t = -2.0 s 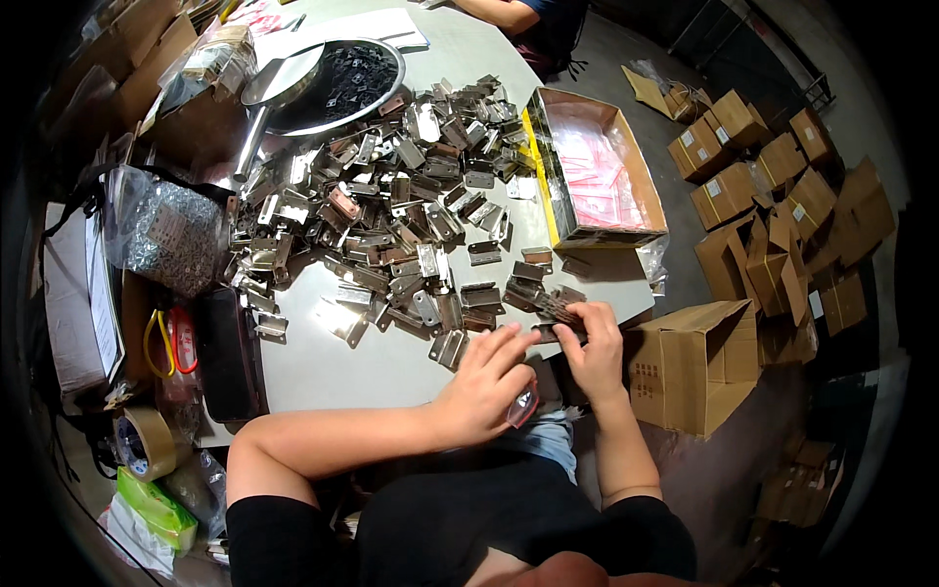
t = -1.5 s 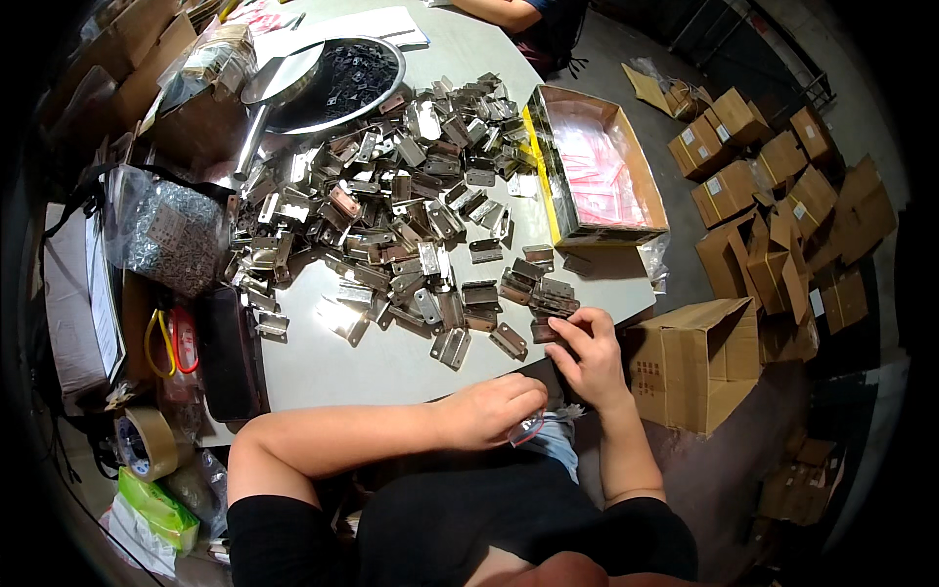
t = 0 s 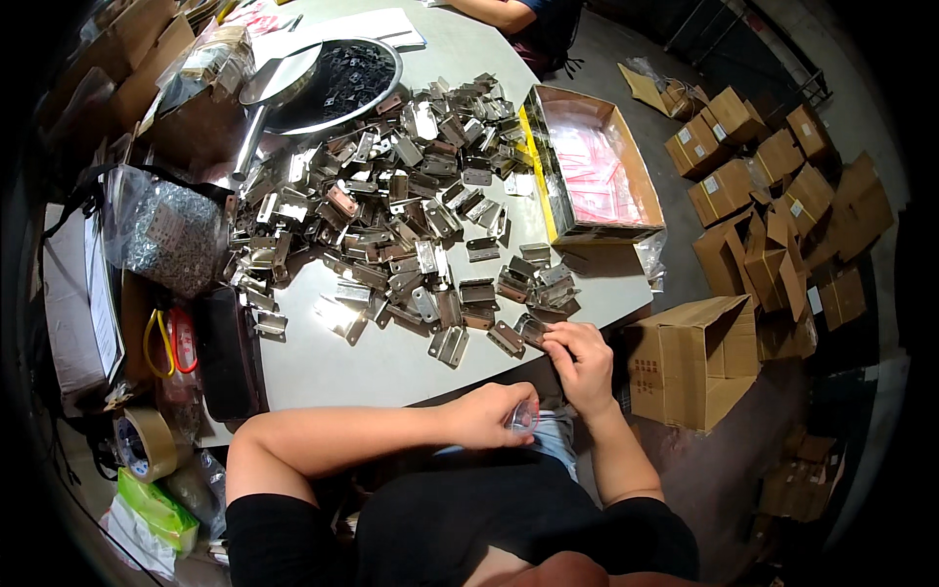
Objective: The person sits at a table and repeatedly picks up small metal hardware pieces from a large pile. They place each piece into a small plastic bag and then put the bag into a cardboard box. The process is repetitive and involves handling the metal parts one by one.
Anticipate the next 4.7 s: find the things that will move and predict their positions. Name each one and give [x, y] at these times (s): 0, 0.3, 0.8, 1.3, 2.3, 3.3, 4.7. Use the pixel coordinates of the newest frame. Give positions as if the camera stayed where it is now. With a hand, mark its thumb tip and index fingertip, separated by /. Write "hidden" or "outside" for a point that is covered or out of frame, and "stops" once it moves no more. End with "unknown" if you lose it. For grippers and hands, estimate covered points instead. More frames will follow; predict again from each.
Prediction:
small clear zip bag: [521, 418] [518, 408] [514, 409] [517, 405] [514, 401] stops
metal hinge bracket: [531, 330] [533, 333] [517, 409] hidden hidden hidden hidden
metal hinge bracket: hidden hidden hidden [532, 332] [538, 332] [537, 324] [529, 388]
left hand: [527, 440]/[529, 416] [532, 437]/[532, 417] [534, 438]/[538, 424] [534, 433]/[532, 419] [532, 429]/[532, 412] [535, 429]/[532, 411] [535, 419]/[534, 400]
right hand: [548, 347]/[553, 335] [552, 331]/[556, 324] [531, 410]/[529, 399] [543, 346]/[552, 334] [557, 336]/[565, 326] [554, 331]/[553, 314] [547, 385]/[539, 373]

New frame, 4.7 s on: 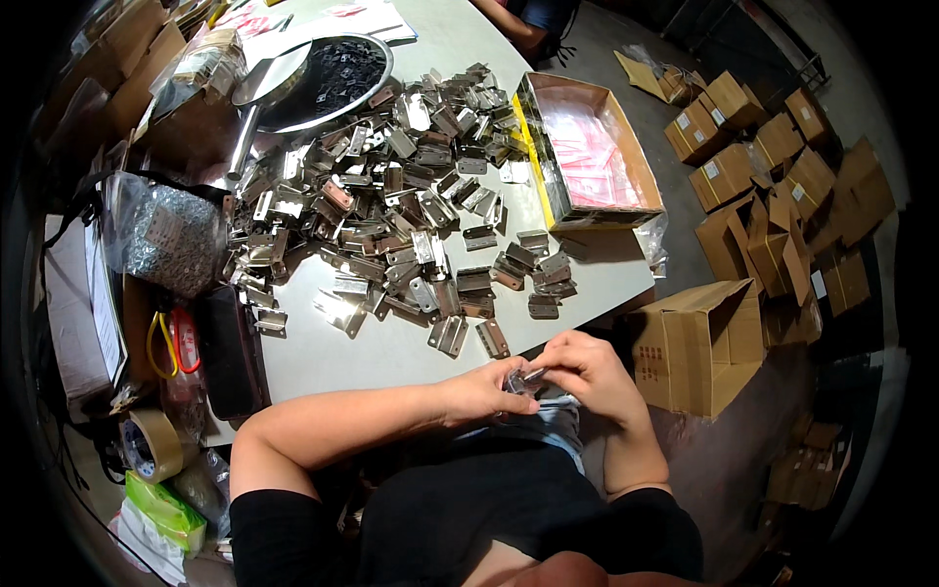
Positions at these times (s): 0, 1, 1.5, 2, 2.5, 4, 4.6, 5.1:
metal hinge bracket: [519, 257] [519, 257] [525, 260] [526, 389] hidden hidden hidden hidden
metal hinge bracket: hidden hidden hidden [559, 261] [562, 262] [572, 260] [560, 332] [528, 382]
right hand: [549, 374]/[541, 361] [572, 277]/[574, 268] [530, 258]/[537, 245] [540, 397]/[534, 380] [589, 275]/[573, 257] [567, 264]/[577, 250] [564, 331]/[553, 322] [537, 385]/[533, 370]

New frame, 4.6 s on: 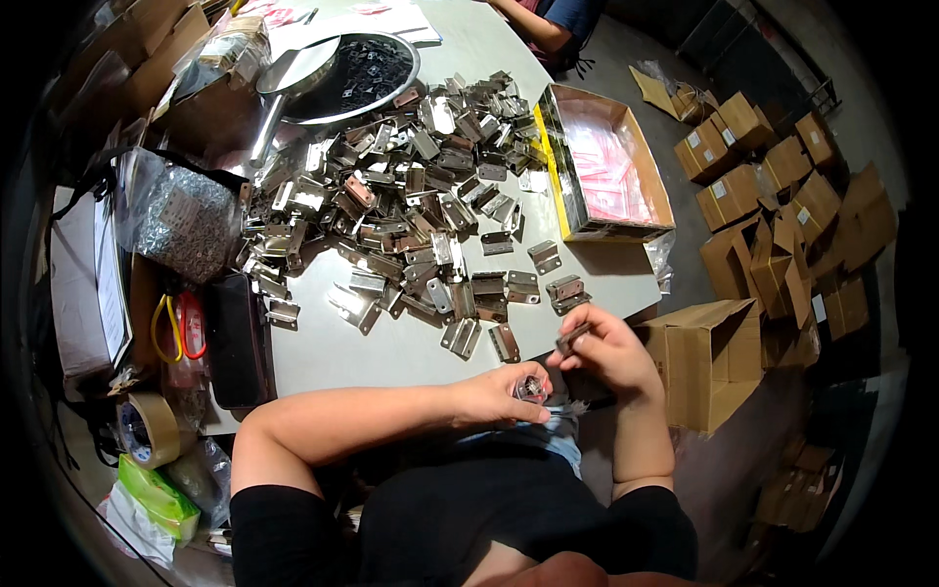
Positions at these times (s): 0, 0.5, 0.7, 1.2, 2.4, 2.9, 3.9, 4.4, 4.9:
small clear zip bag: [530, 390] [527, 393] [528, 394] [529, 394] [525, 350] [532, 352] hidden hidden hidden
small clear zip bag: hidden hidden hidden hidden hidden hidden hidden [624, 170] [552, 373]
metal hinge bracket: [571, 339] [538, 387] [539, 391] [534, 391] hidden hidden hidden hidden hidden
left hand: [547, 421]/[549, 397] [549, 423]/[554, 385] [546, 427]/[550, 392] [547, 425]/[551, 381] [529, 366]/[531, 334] [524, 347]/[519, 345] [520, 357]/[516, 350] [533, 366]/[530, 351] [540, 380]/[553, 365]
right hand: [573, 339]/[563, 329] [545, 390]/[542, 376] [546, 399]/[550, 385] [543, 392]/[550, 377] [542, 368]/[550, 357] [535, 355]/[543, 348] [715, 307]/[719, 309] [628, 168]/[622, 161] [554, 374]/[569, 356]

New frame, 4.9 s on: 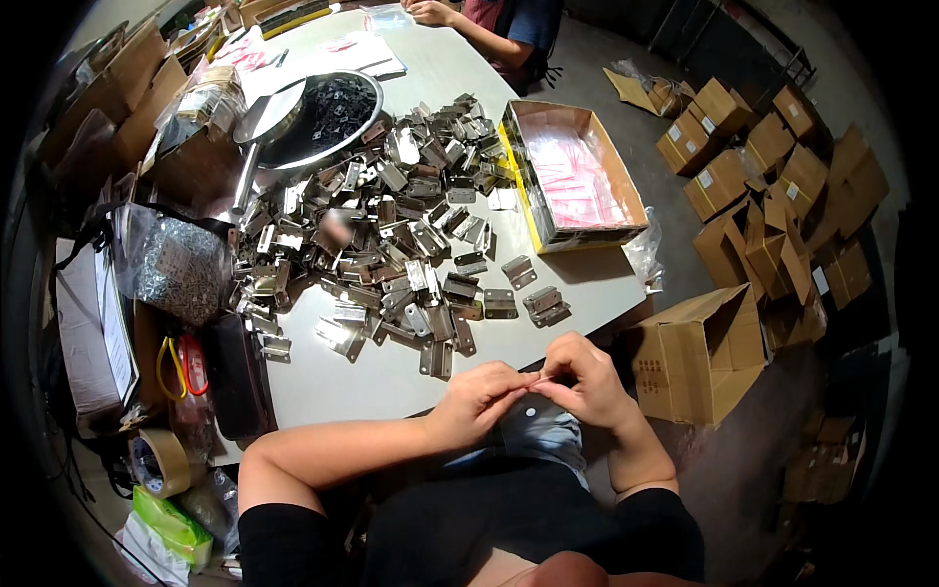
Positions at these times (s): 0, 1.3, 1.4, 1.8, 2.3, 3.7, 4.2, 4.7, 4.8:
small clear zip bag: [534, 384] [516, 407] [517, 407] [516, 398] stops
metal hinge bracket: [543, 301] [539, 304] [539, 305] [587, 300] [527, 343] [515, 397] hidden hidden hidden
metal hinge bracket: [552, 316] [552, 316] [552, 316] [552, 316] [552, 316] [555, 310] [510, 293] hidden hidden
left hand: [524, 392]/[535, 377] [534, 422]/[530, 383] [534, 422]/[531, 384] [532, 418]/[532, 381] [531, 413]/[531, 375] [533, 425]/[535, 393] stops
right hand: [537, 386]/[548, 367] [536, 314]/[544, 295] [535, 314]/[543, 294] [595, 296]/[580, 275] [521, 345]/[529, 337] [557, 313]/[557, 299] [525, 290]/[526, 288] [484, 283]/[488, 279] [482, 283]/[482, 270]

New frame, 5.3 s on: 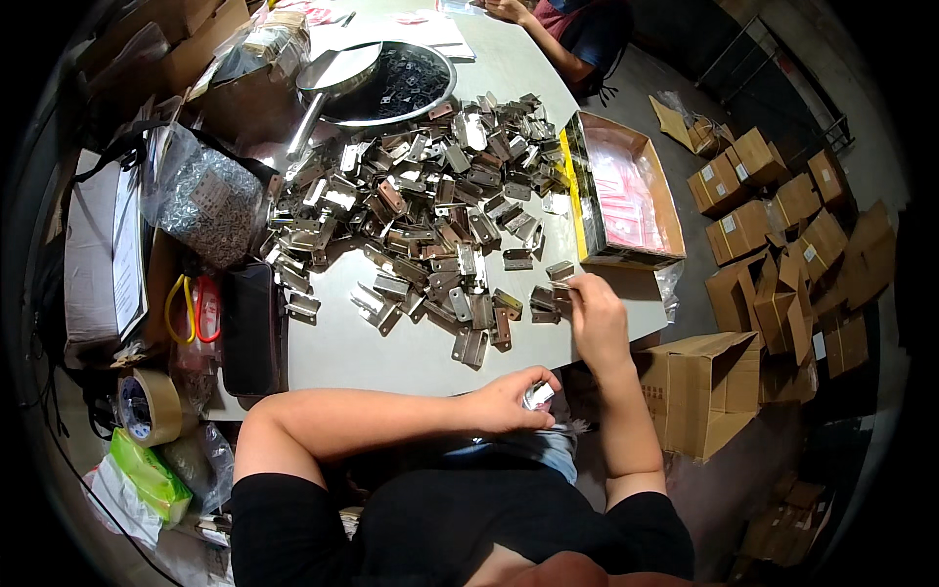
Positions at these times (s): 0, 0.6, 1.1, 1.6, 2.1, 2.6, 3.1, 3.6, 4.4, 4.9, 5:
metal hinge bracket: [563, 293] [536, 394] hidden hidden hidden hidden hidden hidden hidden hidden hidden
metal hinge bracket: [518, 260] [518, 260] [517, 261] [531, 279] [539, 386] hidden hidden hidden hidden hidden hidden
metal hinge bracket: [500, 329] [500, 329] [500, 329] [500, 329] [500, 329] [502, 325] [538, 336] hidden hidden hidden hidden
brass-tinted hinge bracket: [508, 304] [508, 304] [508, 304] [508, 304] [508, 304] [508, 304] [508, 304] [508, 303] [556, 321] [539, 379] [533, 375]
left hand: [554, 425]/[558, 393] [554, 424]/[559, 389] [553, 425]/[559, 393] [556, 424]/[563, 392] [555, 416]/[558, 385] [552, 432]/[567, 400] [555, 421]/[565, 382] [554, 425]/[564, 390] [554, 417]/[561, 381] [555, 414]/[557, 366] [555, 413]/[555, 363]
right hand: [579, 292]/[576, 281] [546, 388]/[549, 378] [537, 274]/[541, 265] [537, 298]/[543, 287] [556, 397]/[555, 387] [517, 347]/[513, 326] [553, 328]/[542, 321] [528, 308]/[527, 295] [559, 320]/[548, 308] [544, 383]/[551, 366] [541, 382]/[551, 370]

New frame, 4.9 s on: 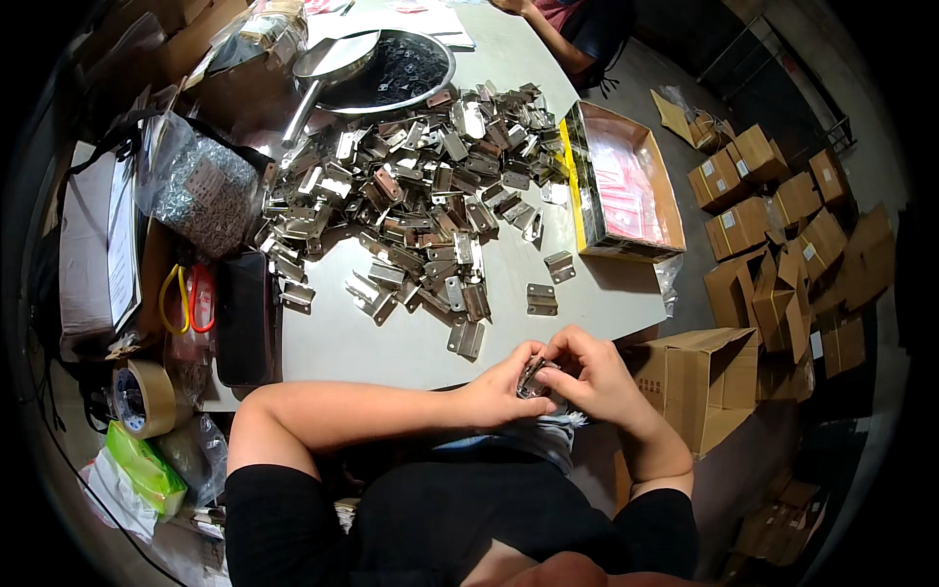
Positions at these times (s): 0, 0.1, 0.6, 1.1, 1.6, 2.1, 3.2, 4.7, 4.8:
small clear zip bag: [533, 382] [528, 378] [531, 376] [538, 346] [531, 340] [545, 343] [725, 368] hidden hidden
left hand: [553, 407]/[555, 358] [554, 406]/[554, 355] [553, 402]/[556, 335] [542, 364]/[548, 308] [544, 356]/[539, 299] [533, 339]/[534, 335] [524, 360]/[523, 349] [540, 374]/[552, 368] [538, 377]/[544, 372]
right hand: [542, 376]/[550, 358] [540, 375]/[550, 362] [548, 389]/[547, 379] [549, 374]/[556, 366] [542, 359]/[547, 348] [550, 351]/[557, 342] [737, 359]/[742, 366] [558, 378]/[581, 357] [560, 377]/[581, 358]

